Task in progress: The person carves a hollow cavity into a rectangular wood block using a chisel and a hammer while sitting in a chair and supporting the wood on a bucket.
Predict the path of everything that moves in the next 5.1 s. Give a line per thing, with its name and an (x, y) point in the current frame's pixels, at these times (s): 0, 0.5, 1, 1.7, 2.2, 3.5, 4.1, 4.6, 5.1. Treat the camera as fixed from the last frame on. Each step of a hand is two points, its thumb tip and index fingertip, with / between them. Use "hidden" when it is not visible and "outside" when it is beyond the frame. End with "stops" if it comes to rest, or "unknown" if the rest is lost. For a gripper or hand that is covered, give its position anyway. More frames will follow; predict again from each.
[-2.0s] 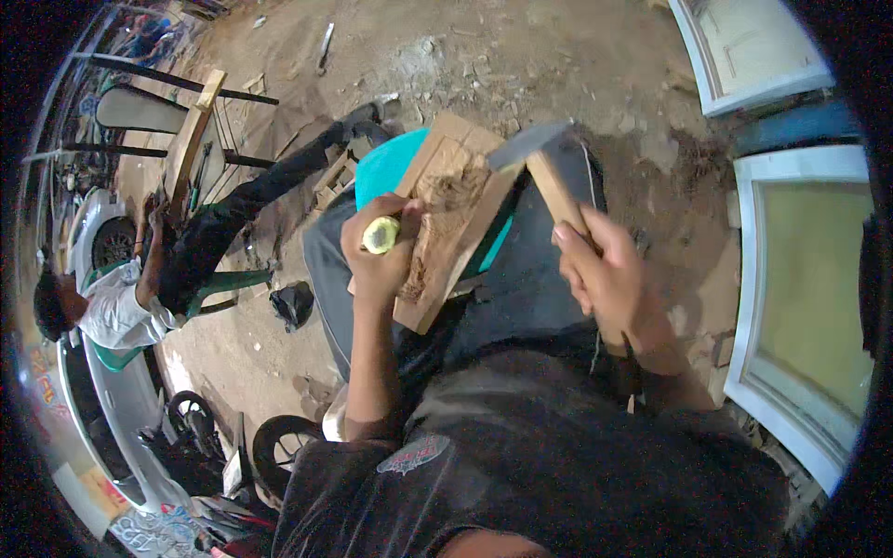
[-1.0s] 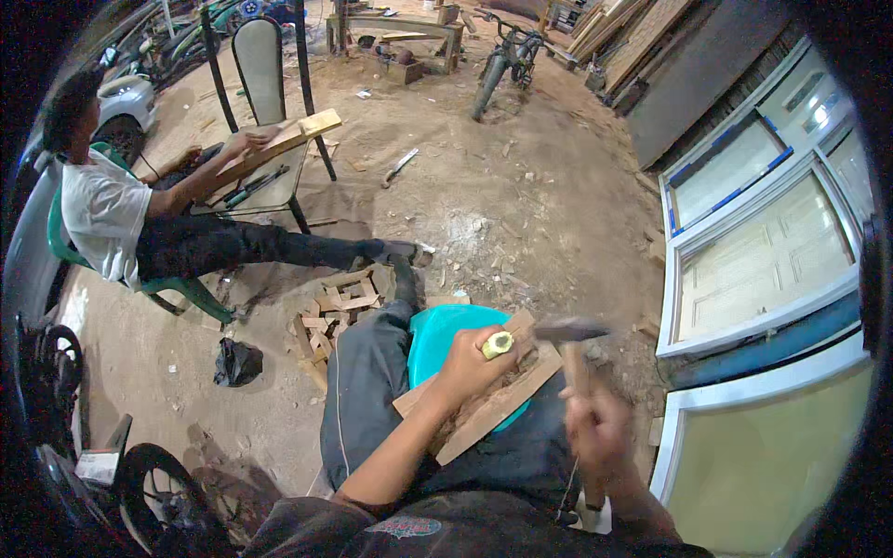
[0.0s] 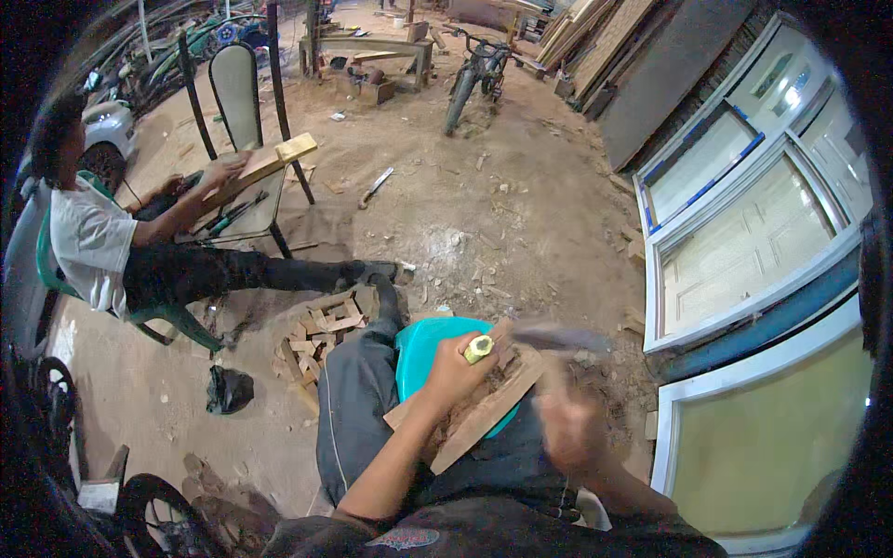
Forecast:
wooden-handled hammer: (557, 386) (545, 381) (629, 357) (563, 381) (543, 405) (529, 411) (546, 410) stops
yellow-handled chisel: (476, 352) (472, 354) (479, 356) (476, 357) (456, 346) (480, 360) (436, 504) (389, 506) (425, 516)
left hand: (494, 354)/(485, 351) (498, 355)/(489, 356) (499, 361)/(491, 356) (497, 360)/(490, 355) (485, 344)/(471, 351) (518, 360)/(501, 359) (434, 516)/(439, 504) (390, 515)/(403, 491) (430, 519)/(429, 506)
right hand: (553, 404)/(558, 400) (552, 401)/(559, 390) (597, 380)/(594, 381) (560, 387)/(556, 397) (538, 404)/(535, 417) (524, 423)/(528, 419) (542, 417)/(543, 417) stops

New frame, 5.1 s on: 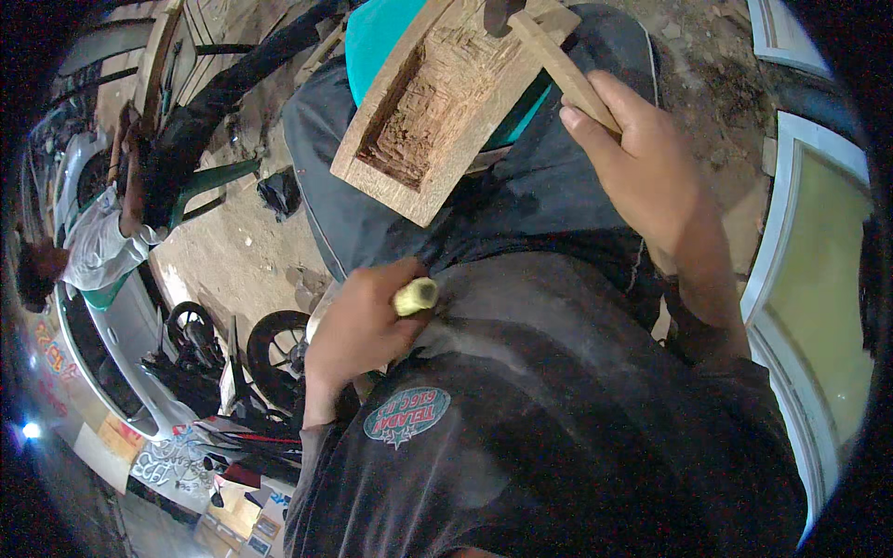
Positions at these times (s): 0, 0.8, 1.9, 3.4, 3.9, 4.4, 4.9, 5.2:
wooden-handled hammer: (583, 95) (575, 94) (576, 95) (685, 80) hidden (567, 70) (593, 79) (632, 75)
yellow-handled chisel: (413, 297) (289, 54) (360, 70) (390, 52) (409, 33) (424, 39) (409, 62) (411, 63)
left hand: (422, 301)/(419, 280) (199, 49)/(264, 10) (373, 53)/(401, 62) (418, 43)/(403, 48) (440, 53)/(415, 45) (453, 47)/(426, 43) (436, 71)/(403, 67) (438, 75)/(405, 68)
right hand: (571, 110)/(587, 108) (565, 112)/(576, 105) (563, 114)/(582, 106) (641, 124)/(597, 110) (855, 254)/(759, 38) (616, 138)/(624, 83) (614, 106)/(622, 70) (600, 155)/(597, 66)

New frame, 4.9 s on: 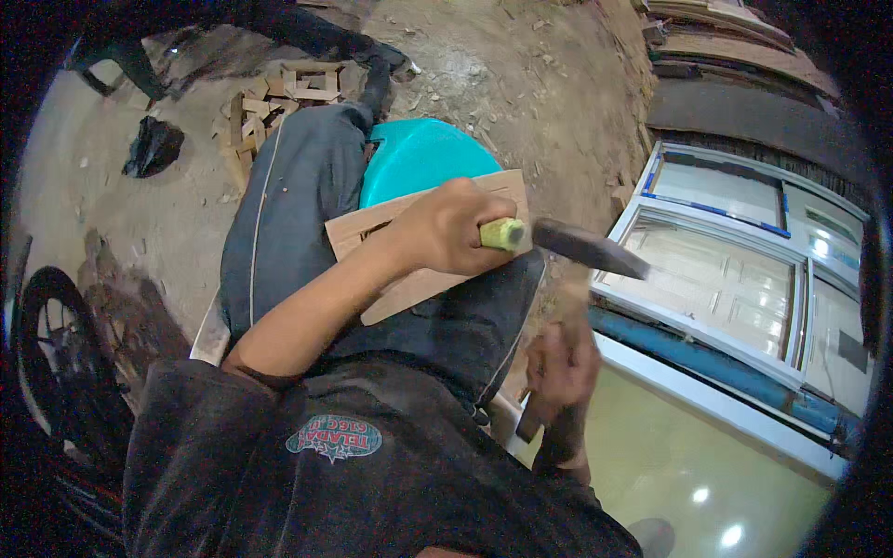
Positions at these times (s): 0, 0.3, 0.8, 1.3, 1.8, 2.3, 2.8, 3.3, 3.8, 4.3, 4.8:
wooden-handled hammer: (569, 314) (610, 336) (553, 304) (506, 278) (507, 286) (528, 284) (547, 291) (544, 291) (540, 291) (532, 288) (522, 289)
yellow-handled chisel: (495, 234) (493, 234) (487, 233) (442, 210) (424, 219) (352, 259) (287, 301) (235, 342) (249, 342) (277, 316) (489, 170)
left hand: (505, 255)/(489, 233) (501, 255)/(487, 233) (498, 248)/(488, 229) (471, 212)/(465, 211) (450, 209)/(428, 213) (352, 227)/(339, 252) (304, 261)/(292, 289) (256, 306)/(247, 333) (270, 301)/(257, 330) (309, 276)/(298, 305) (529, 153)/(501, 169)
right hand: (580, 332)/(577, 314) (592, 353)/(593, 322) (548, 318)/(536, 322) (497, 285)/(496, 294) (502, 296)/(503, 302) (520, 300)/(515, 300) (536, 304)/(526, 302) (531, 303)/(524, 300) (527, 305)/(522, 299) (522, 308)/(517, 300) (511, 302)/(510, 294)

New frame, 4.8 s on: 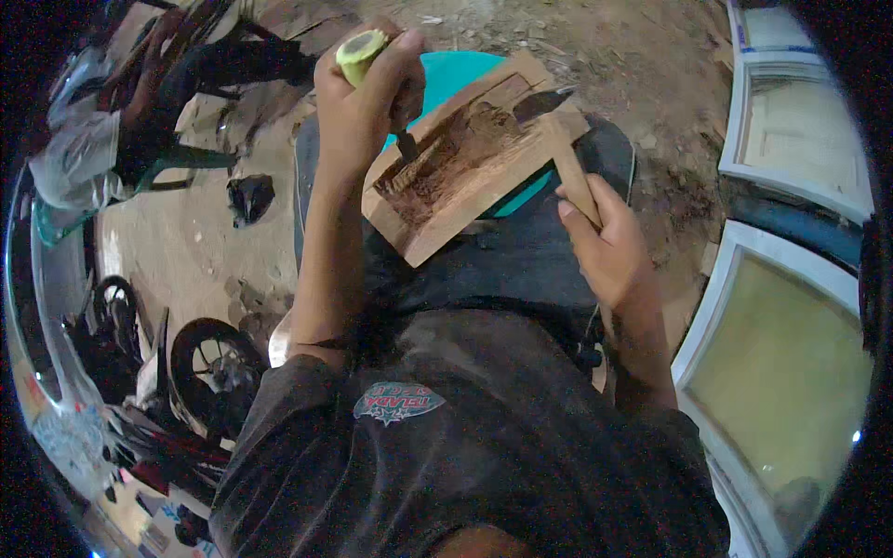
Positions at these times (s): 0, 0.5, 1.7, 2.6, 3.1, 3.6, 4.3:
wooden-handled hammer: (575, 184) (563, 188) (555, 181) outside (444, 52) (467, 51) (618, 152)
yellow-handled chisel: (377, 84) (367, 109) (384, 108) (398, 99) (400, 102) (420, 114) (534, 175)
left hand: (403, 40)/(396, 73) (367, 53)/(367, 85) (389, 57)/(390, 85) (417, 63)/(415, 79) (417, 64)/(417, 81) (435, 75)/(434, 95) (567, 203)/(544, 118)
right hand: (563, 204)/(564, 195) (556, 205)/(558, 198) (548, 182)/(542, 174) (433, 0)/(461, 7) (441, 65)/(469, 57) (460, 78)/(483, 77) (606, 178)/(594, 125)

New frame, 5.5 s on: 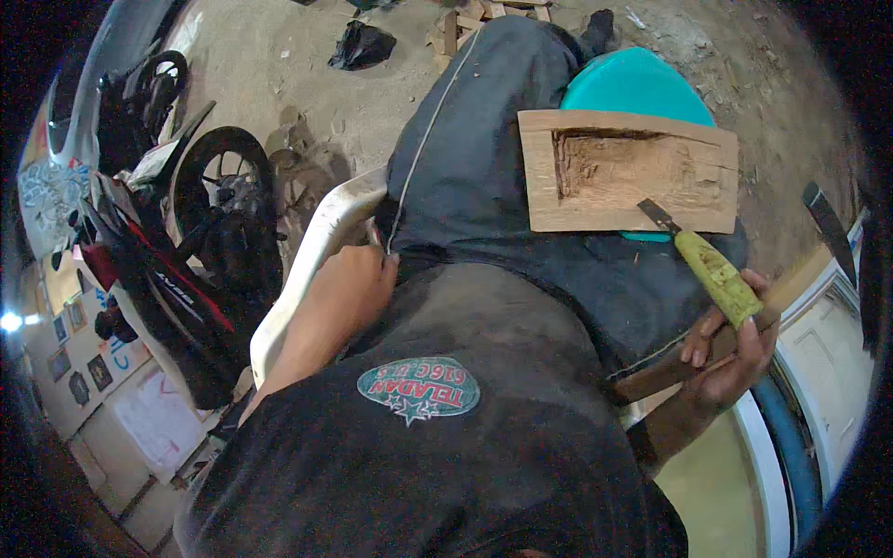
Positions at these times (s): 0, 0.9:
wooden-handled hammer: (767, 304) (763, 284)
left hand: (398, 255)/(385, 253) (482, 182)/(478, 178)
right hand: (752, 316)/(748, 267) (731, 289)/(732, 259)

